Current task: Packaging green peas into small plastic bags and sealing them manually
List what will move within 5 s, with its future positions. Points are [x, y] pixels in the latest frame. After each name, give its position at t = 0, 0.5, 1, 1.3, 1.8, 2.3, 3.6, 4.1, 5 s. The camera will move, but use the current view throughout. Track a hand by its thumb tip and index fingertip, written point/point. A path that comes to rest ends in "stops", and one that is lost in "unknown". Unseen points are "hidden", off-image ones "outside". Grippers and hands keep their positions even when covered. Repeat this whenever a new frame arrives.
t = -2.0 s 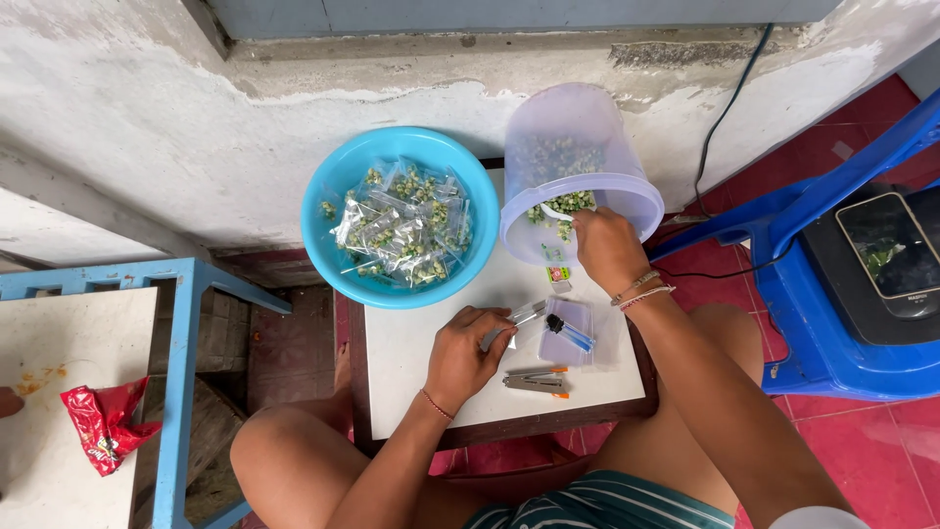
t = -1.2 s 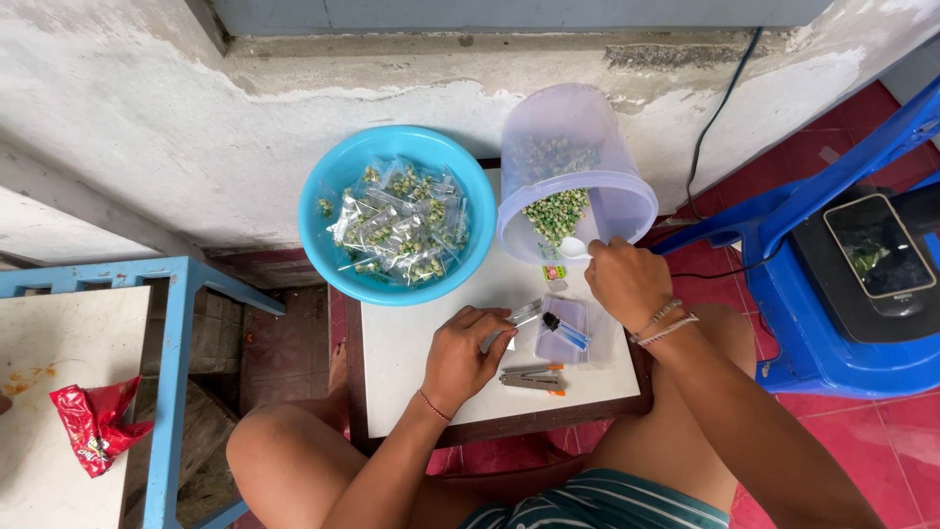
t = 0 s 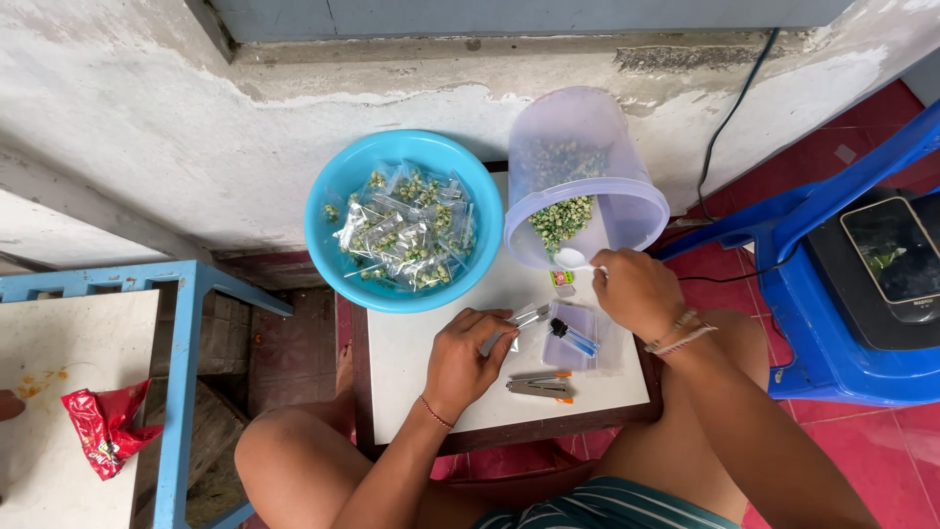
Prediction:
white plastic spoon: [579, 263] [563, 206] [602, 251] [595, 207] [576, 207] [606, 258] [592, 297] [574, 326] [585, 269]
right hand: [599, 269]/[596, 266] [576, 205]/[569, 207] [622, 257]/[616, 251] [590, 239]/[590, 229] [583, 219]/[580, 206] [620, 275]/[617, 268] [612, 312]/[602, 299] [599, 340]/[586, 329] [603, 284]/[597, 277]

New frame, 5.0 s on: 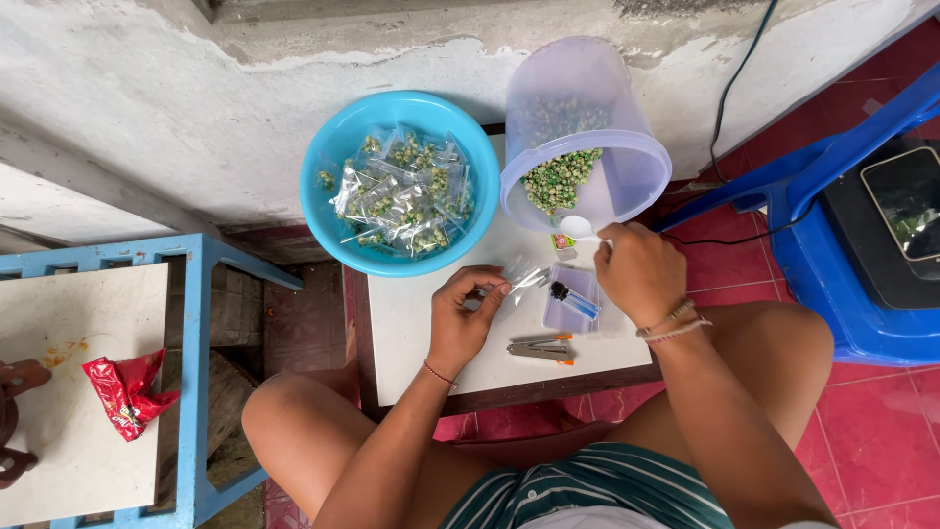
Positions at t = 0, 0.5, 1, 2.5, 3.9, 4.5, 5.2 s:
white plastic spoon: [587, 234] [574, 227] [586, 234] [581, 232] [584, 248] [570, 278] [566, 281]
right hand: [606, 248]/[601, 242] [590, 241]/[587, 232] [606, 249]/[599, 238] [599, 245]/[592, 236] [606, 263]/[595, 250] [593, 291]/[580, 280] [595, 293]/[578, 282]

